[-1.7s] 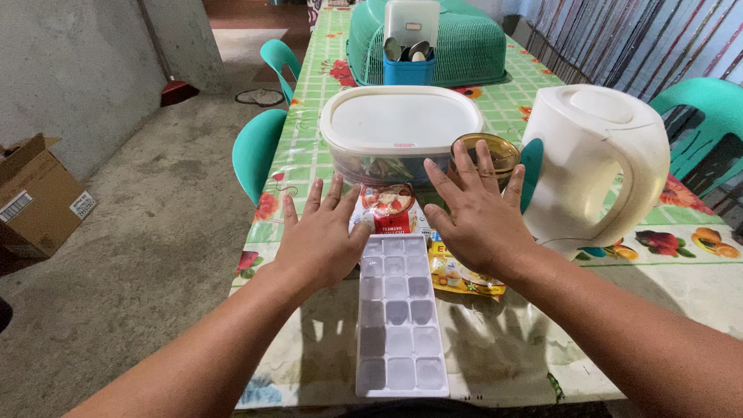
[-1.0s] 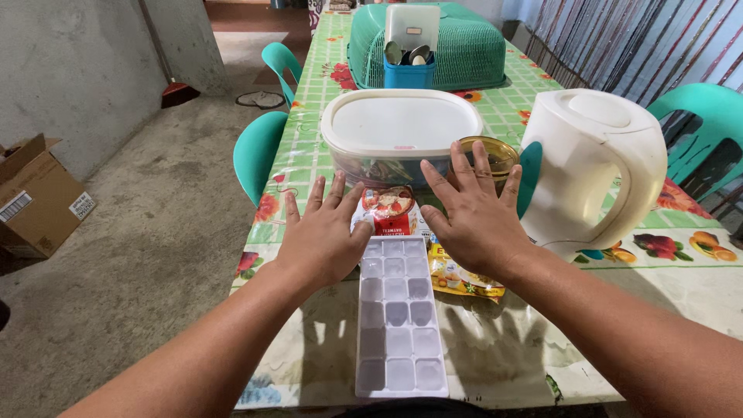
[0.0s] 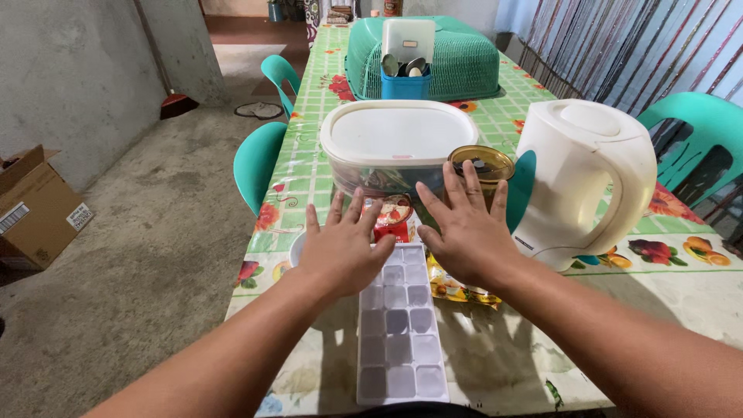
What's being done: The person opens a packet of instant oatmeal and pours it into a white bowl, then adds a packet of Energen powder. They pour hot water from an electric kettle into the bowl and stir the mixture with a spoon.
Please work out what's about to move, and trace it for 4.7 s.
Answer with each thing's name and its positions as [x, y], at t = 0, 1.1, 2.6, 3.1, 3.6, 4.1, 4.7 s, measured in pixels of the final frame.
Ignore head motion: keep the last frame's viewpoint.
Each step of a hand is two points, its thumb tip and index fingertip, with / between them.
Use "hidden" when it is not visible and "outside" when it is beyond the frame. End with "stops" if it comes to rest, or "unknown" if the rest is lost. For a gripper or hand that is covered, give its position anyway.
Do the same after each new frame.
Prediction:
white ice cube tray: [398, 322] [382, 308] [373, 308] [373, 308] [369, 309] [363, 226] [351, 219]
small white bowl: [302, 251] [304, 226] [320, 202] [325, 217] [304, 221] [297, 222] [311, 216]
Quaker instant oatmeal packet: [389, 221] [389, 221] [523, 275] [549, 287] [523, 279] stops
left hand: [390, 240]/[375, 200] [326, 254]/[286, 190] [344, 236]/[297, 162] [348, 253]/[304, 177] [330, 260]/[288, 177] [332, 265]/[291, 182] [339, 271]/[309, 196]
right hand: [419, 230]/[419, 182] [399, 272]/[405, 279] [536, 208]/[533, 221] [539, 237]/[534, 226] [431, 324]/[441, 338] [411, 213]/[410, 213] [372, 169]/[378, 174]

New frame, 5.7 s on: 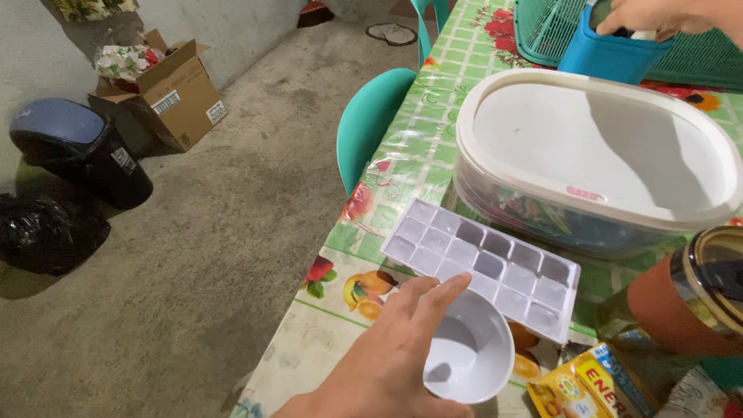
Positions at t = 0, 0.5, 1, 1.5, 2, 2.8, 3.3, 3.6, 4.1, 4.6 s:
small white bowl: [464, 347] [474, 361] outside outside stops
Quaker instant oatmeal packet: [700, 397] [700, 397] [700, 397] [700, 397] [700, 397] [700, 397] [700, 397] outside outside [531, 415]
metal spoon: hidden [608, 27] [570, 35] hidden hidden hidden hidden hidden hidden hidden
left hand: [464, 417]/[466, 277] outside/[481, 285] outside/[470, 307] outside/[443, 362] outside outside/[458, 412] outside/[559, 397] outside outside outside
right hand: [599, 34]/[612, 11] [568, 26]/[581, 10] [668, 5]/outside outside/[682, 394] outside outside outside outside outside outside

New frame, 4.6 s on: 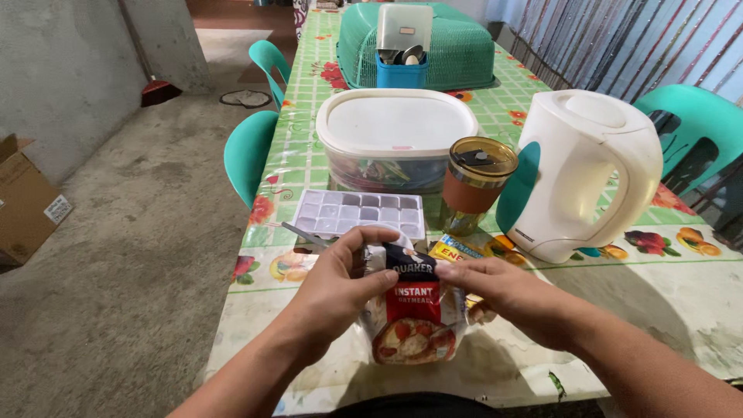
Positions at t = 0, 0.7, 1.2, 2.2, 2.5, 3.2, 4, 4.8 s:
Quaker instant oatmeal packet: [413, 302] [414, 289] [419, 284] [427, 292] [458, 269] [463, 253] [458, 259] [458, 264]
left hand: [394, 277]/[399, 241] [394, 284]/[396, 234] [407, 261]/[398, 229] [392, 211]/[405, 224] [412, 187]/[409, 178] [470, 203]/[464, 209] [448, 207]/[448, 215] [464, 196]/[479, 182]
right hand: [446, 270]/[433, 284] [445, 232]/[441, 217] [452, 226]/[440, 215] [473, 239]/[458, 241] [502, 199]/[477, 206] [502, 202]/[488, 206] [491, 197]/[492, 214] [488, 200]/[495, 216]

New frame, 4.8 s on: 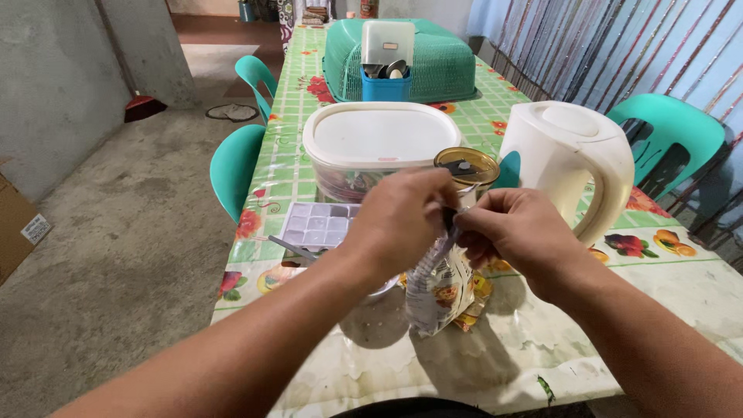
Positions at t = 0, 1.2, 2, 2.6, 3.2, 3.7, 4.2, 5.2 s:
Quaker instant oatmeal packet: [439, 276] [458, 234] [445, 239] [446, 243] [430, 237] [430, 233] stops
metal spoon: [305, 251] [305, 251] [305, 251] [323, 256] [316, 257] [315, 266] stops
left hand: [439, 210]/[452, 197] [457, 185]/[448, 175] [375, 230]/[375, 208] [301, 255]/[291, 248] [293, 253]/[289, 256] [291, 256]/[287, 257] [290, 258]/[288, 260] [289, 259]/[285, 263]
right hand: [463, 213]/[470, 229] [487, 253]/[445, 284] [499, 236]/[475, 241] [489, 237]/[493, 229] [464, 232]/[479, 211] [460, 230]/[478, 203] [460, 232]/[476, 200] [460, 237]/[471, 196]

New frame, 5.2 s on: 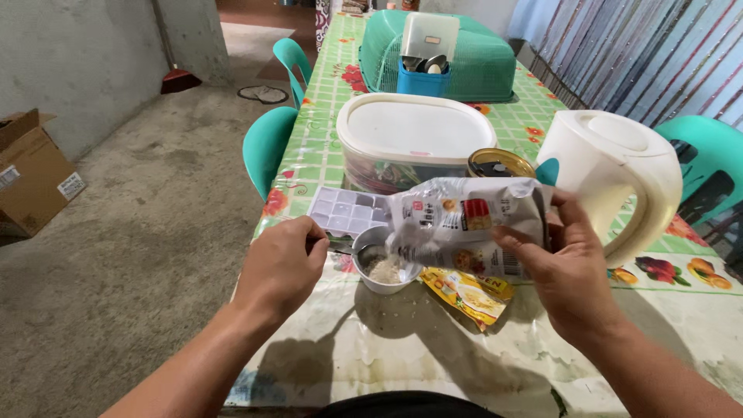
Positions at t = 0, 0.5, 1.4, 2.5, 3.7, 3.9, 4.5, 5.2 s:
Quaker instant oatmeal packet: [468, 226] [469, 228] [469, 223] [481, 211] [472, 220] stops
right hand: [501, 237]/[517, 197] [503, 236]/[517, 198] [503, 232]/[520, 194] [520, 217]/[540, 182] [511, 224]/[524, 192] [512, 224]/[525, 192] [514, 223]/[527, 186] [514, 222]/[525, 185]

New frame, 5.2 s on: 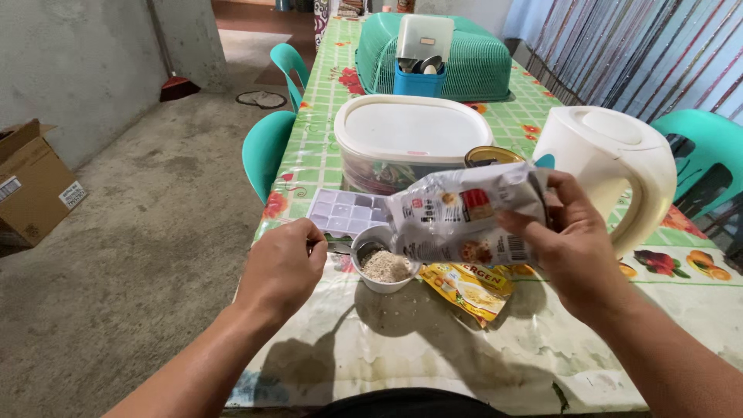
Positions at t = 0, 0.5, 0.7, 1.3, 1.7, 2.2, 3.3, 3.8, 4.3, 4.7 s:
Quaker instant oatmeal packet: [468, 216] [488, 217] [483, 227] [491, 228] [488, 229] [450, 244] [413, 244] [413, 263] [422, 270] [430, 265]
metal spoon: [349, 248] [351, 248] [352, 248] [365, 247] [365, 247] [365, 247] hidden hidden hidden hidden
left hand: [324, 242]/[319, 243] [322, 243]/[319, 244] [324, 241]/[319, 243] [336, 230]/[323, 211] [397, 218]/[392, 200] [393, 169]/[412, 181] [394, 164]/[401, 183] [400, 198]/[395, 225] [412, 223]/[412, 213] [411, 207]/[418, 222]
right hand: [510, 217]/[520, 180] [531, 216]/[543, 199] [536, 234]/[527, 229] [501, 270]/[469, 259] [499, 271]/[467, 267] [465, 284]/[422, 304] [461, 199]/[464, 167] [453, 208]/[452, 196] [447, 224]/[442, 228] [451, 218]/[443, 213]

